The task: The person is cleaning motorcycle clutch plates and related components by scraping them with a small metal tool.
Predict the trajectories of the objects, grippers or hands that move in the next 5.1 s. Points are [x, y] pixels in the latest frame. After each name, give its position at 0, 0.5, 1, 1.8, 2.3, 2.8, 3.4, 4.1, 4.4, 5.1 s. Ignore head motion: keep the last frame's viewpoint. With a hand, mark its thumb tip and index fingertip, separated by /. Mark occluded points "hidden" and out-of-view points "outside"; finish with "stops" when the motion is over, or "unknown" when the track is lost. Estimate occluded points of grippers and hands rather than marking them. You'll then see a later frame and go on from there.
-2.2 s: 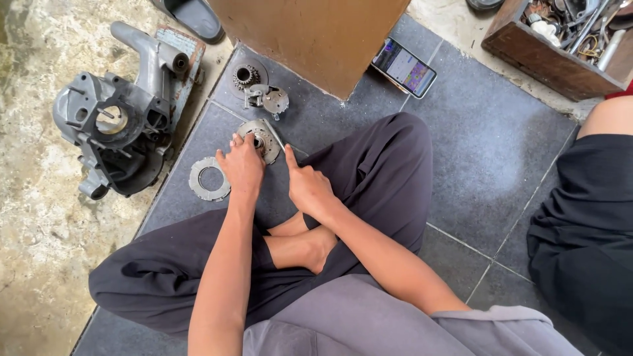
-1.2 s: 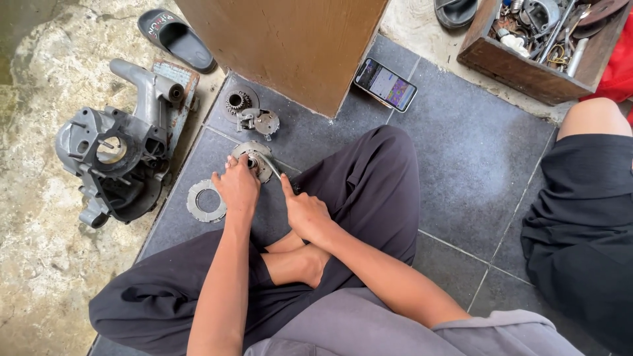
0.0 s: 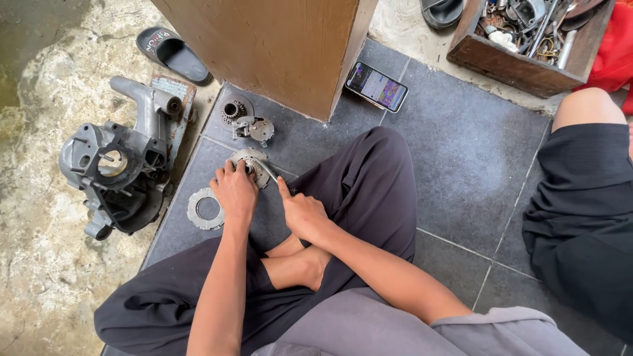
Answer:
flat metal file: [271, 174] [269, 167] [268, 168] [267, 169] [260, 166] [267, 169] [262, 162] [265, 173] [266, 176] [261, 164]
right hand: [295, 208]/[283, 179] [293, 202]/[281, 173] [292, 199]/[281, 173] [288, 203]/[278, 175] [282, 199]/[272, 170] [292, 204]/[279, 175] [287, 197]/[276, 168] [285, 204]/[276, 177] [287, 208]/[277, 181] [283, 197]/[271, 167]

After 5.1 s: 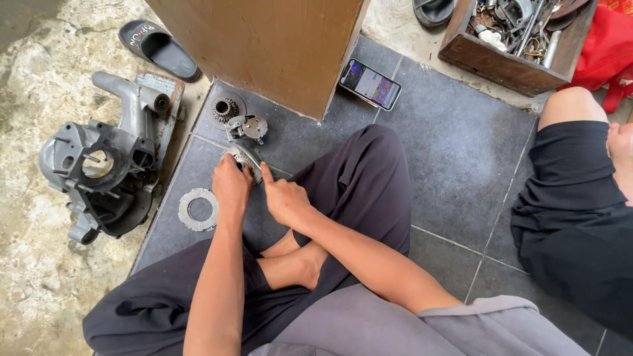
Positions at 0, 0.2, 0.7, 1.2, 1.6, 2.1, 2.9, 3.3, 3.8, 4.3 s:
flat metal file: [255, 161] [263, 175] [263, 166] [253, 161] [252, 163] [253, 161] [254, 161] [257, 161] [260, 170] [267, 174]
right hand: [278, 194]/[266, 165] [288, 210]/[275, 180] [284, 198]/[274, 170] [278, 193]/[267, 165] [277, 195]/[265, 167] [275, 191]/[266, 163] [276, 188]/[266, 163] [279, 190]/[268, 164] [284, 200]/[271, 172] [291, 205]/[280, 178]

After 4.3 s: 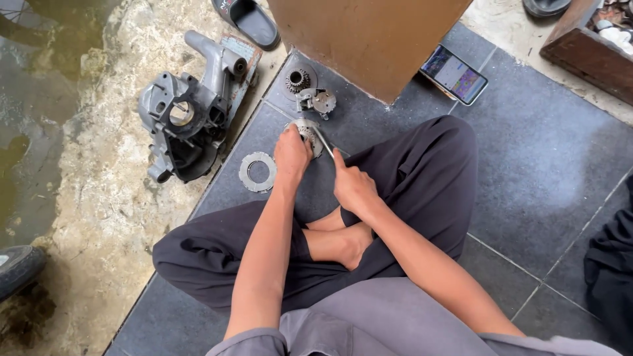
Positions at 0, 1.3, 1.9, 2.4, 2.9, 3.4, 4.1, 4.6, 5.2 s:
flat metal file: [327, 145] [325, 145] [320, 135] [322, 150] [319, 140] [320, 147] [317, 140] [318, 150] [316, 143]
right hand: [345, 180]/[339, 152] [341, 174]/[336, 152] [338, 166]/[335, 147] [339, 181]/[338, 161] [335, 174]/[335, 156] [338, 178]/[336, 161] [332, 170]/[331, 155] [334, 181]/[335, 163] [331, 173]/[332, 154]

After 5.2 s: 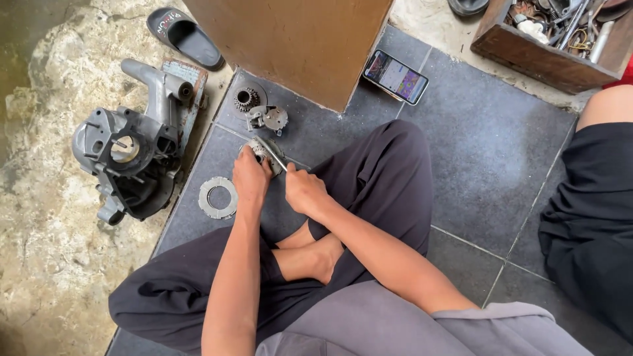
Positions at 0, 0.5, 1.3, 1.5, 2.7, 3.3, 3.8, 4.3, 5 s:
left hand: [266, 161]/[254, 160] [268, 164]/[255, 162] [271, 166]/[263, 160] [271, 165]/[263, 159] [265, 170]/[264, 163] stops
right hand: [296, 186]/[295, 167] [297, 187]/[295, 170] [305, 193]/[301, 171] [297, 178]/[290, 158] [297, 192]/[285, 165] [308, 183]/[295, 166] [306, 182]/[292, 161] [308, 188]/[293, 165] [308, 197]/[298, 168]

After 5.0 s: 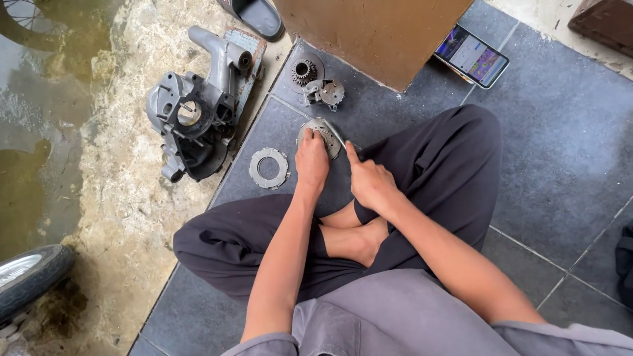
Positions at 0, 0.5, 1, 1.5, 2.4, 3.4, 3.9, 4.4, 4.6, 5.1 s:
flat metal file: [340, 138] [341, 151] [339, 147] [351, 155] [344, 141] [344, 147] [335, 138] [330, 138] [336, 142] [337, 148]
left hand: [315, 146]/[317, 141] [314, 146]/[315, 139] [315, 143]/[315, 138] [322, 145]/[316, 141] [326, 145]/[312, 132] [324, 147]/[316, 136] [319, 145]/[312, 134] [321, 149]/[310, 131] [322, 157]/[296, 128] [327, 152]/[308, 135]
right hand: [360, 177]/[352, 146] [357, 190]/[354, 158] [354, 183]/[350, 152] [360, 179]/[363, 158] [358, 174]/[351, 149] [354, 193]/[353, 153] [348, 180]/[345, 146] [343, 179]/[341, 147] [348, 182]/[346, 150] [348, 187]/[347, 153]

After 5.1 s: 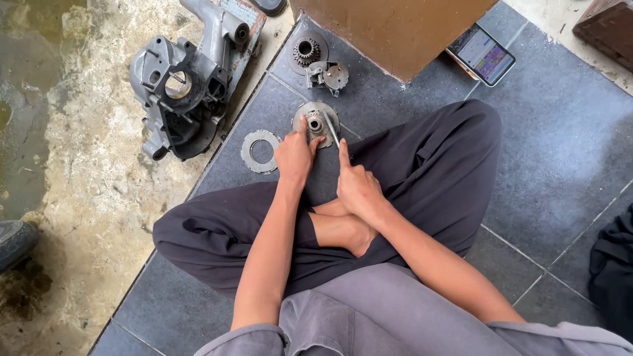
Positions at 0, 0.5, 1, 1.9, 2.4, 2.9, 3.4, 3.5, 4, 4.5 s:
flat metal file: [335, 135] [344, 140] [334, 137] [333, 132] [327, 117] [328, 119] [332, 132] [332, 131] [328, 118] [332, 128]
right hand: [344, 176]/[345, 141] [353, 177]/[353, 148] [346, 180]/[343, 145] [345, 171]/[342, 140] [340, 157]/[337, 125] [341, 160]/[339, 128] [345, 172]/[342, 139] [344, 173]/[343, 140] [339, 159]/[338, 126] [343, 169]/[342, 135]

